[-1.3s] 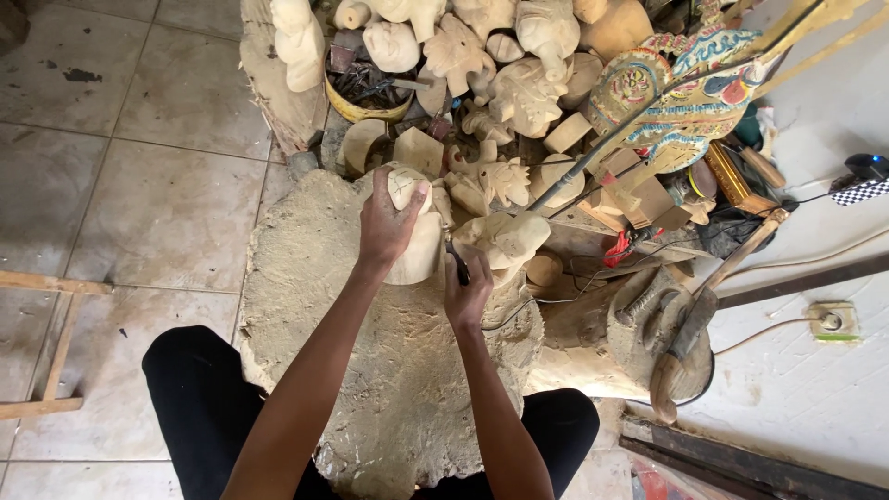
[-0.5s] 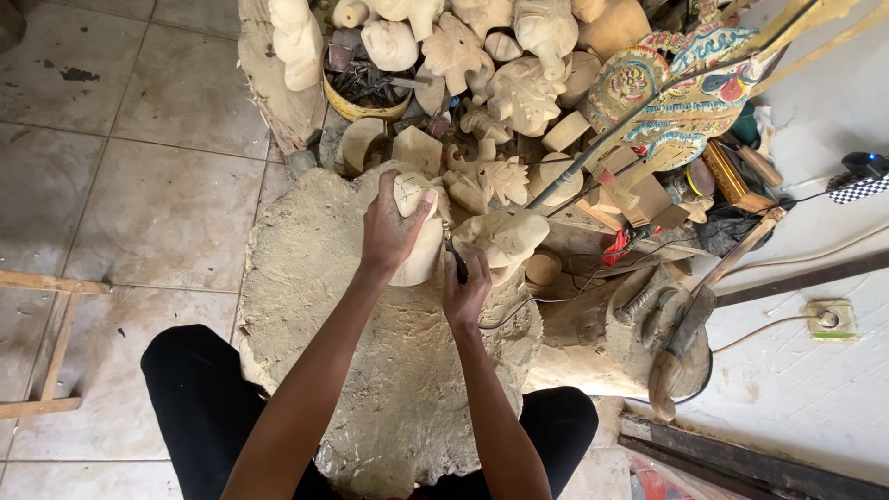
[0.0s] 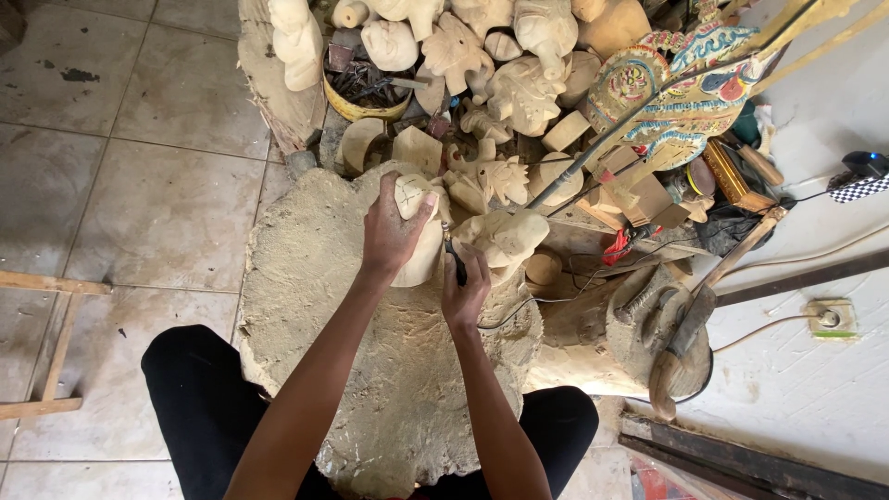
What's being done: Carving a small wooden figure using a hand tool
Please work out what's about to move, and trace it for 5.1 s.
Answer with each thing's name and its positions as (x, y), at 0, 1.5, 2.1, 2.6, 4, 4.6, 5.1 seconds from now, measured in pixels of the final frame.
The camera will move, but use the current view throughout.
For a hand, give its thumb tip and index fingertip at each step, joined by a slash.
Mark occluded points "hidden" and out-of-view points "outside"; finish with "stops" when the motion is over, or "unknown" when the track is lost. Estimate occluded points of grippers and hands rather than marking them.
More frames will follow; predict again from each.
right hand: (452, 253)/(453, 243) (456, 251)/(457, 244) (448, 249)/(450, 238) (444, 252)/(444, 242) (445, 256)/(446, 247) (441, 261)/(441, 253) (434, 264)/(437, 258)

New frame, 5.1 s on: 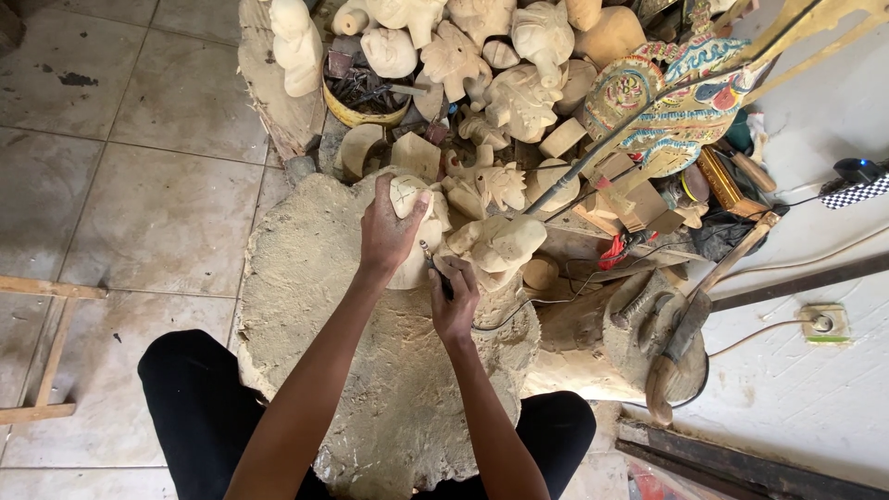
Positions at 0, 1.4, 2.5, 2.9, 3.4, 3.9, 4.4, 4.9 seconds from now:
black corded rotary carving tool: (442, 279) (448, 269) (448, 274) (444, 278) (448, 277) (447, 272) (459, 269) (455, 272)
left hand: (427, 196)/(398, 180) (424, 189)/(396, 174) (431, 196)/(404, 177) (430, 200)/(412, 178) (428, 205)/(413, 181) (428, 203)/(411, 180) (434, 213)/(415, 186) (434, 211)/(417, 184)
right hand: (433, 269)/(436, 263) (442, 260)/(443, 253) (441, 264)/(442, 254) (432, 264)/(433, 254) (437, 265)/(439, 258) (438, 262)/(439, 256) (451, 257)/(450, 250) (450, 259)/(449, 251)

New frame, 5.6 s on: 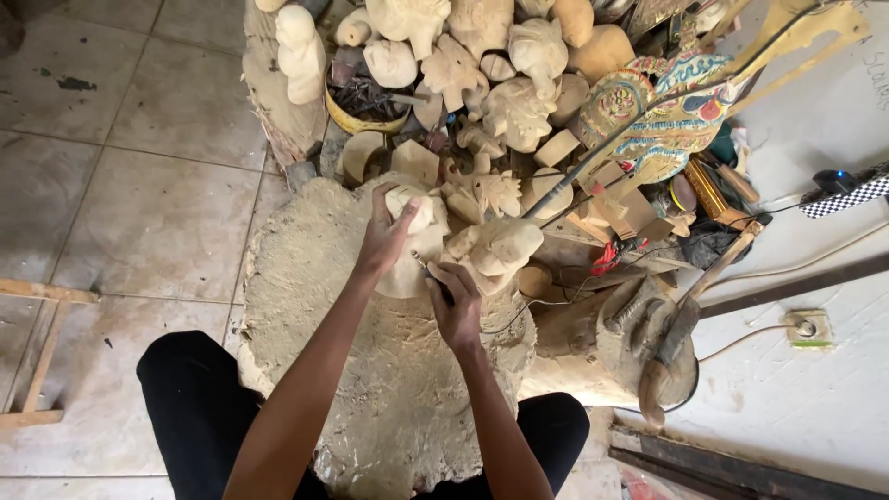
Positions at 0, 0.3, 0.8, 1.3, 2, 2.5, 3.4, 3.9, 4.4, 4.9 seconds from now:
left hand: (419, 198)/(400, 185) (408, 200)/(388, 190) (401, 207)/(385, 192) (405, 207)/(391, 190) (402, 203)/(394, 186) stops
right hand: (428, 277)/(428, 268) (433, 271)/(435, 262) (424, 273)/(424, 262) (418, 277)/(417, 267) (443, 271)/(444, 268) (434, 275)/(435, 272) (434, 285)/(435, 278) (427, 286)/(429, 279) (427, 285)/(427, 276) (432, 296)/(432, 286)

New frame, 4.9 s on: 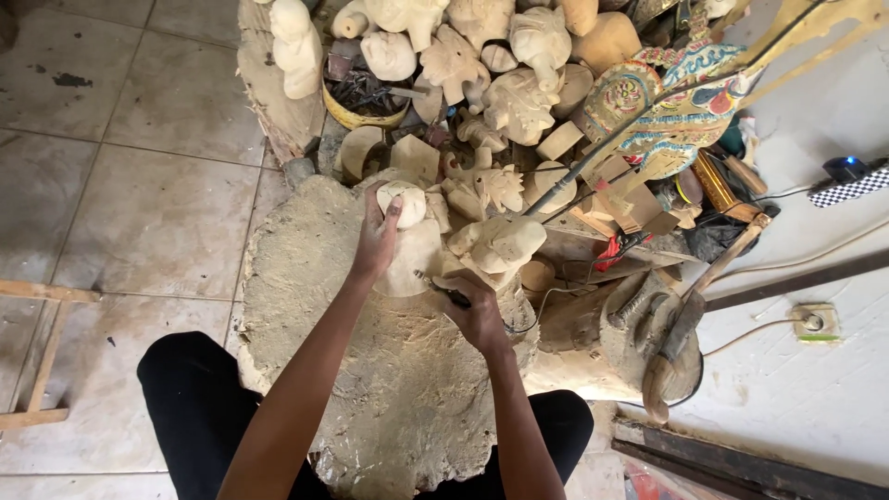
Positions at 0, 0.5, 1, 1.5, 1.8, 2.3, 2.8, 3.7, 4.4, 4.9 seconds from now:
black corded rotary carving tool: (451, 294) (455, 290) (439, 290) (437, 288) (440, 288) (443, 296) (452, 279) (437, 283) (433, 292) (445, 290)
left hand: (396, 202)/(389, 185) (395, 200)/(388, 183) (400, 199)/(393, 182) (403, 201)/(393, 187) (402, 202)/(395, 186) (397, 201)/(391, 186) (399, 200)/(393, 185) (398, 208)/(392, 189) (405, 220)/(385, 196) (446, 217)/(420, 194)
right hand: (433, 297)/(434, 287) (441, 284)/(444, 277) (422, 285)/(422, 276) (424, 289)/(425, 284) (429, 291)/(427, 284) (428, 292)/(428, 285) (444, 274)/(448, 273) (424, 275)/(426, 267) (422, 285)/(421, 274) (434, 281)/(435, 274)

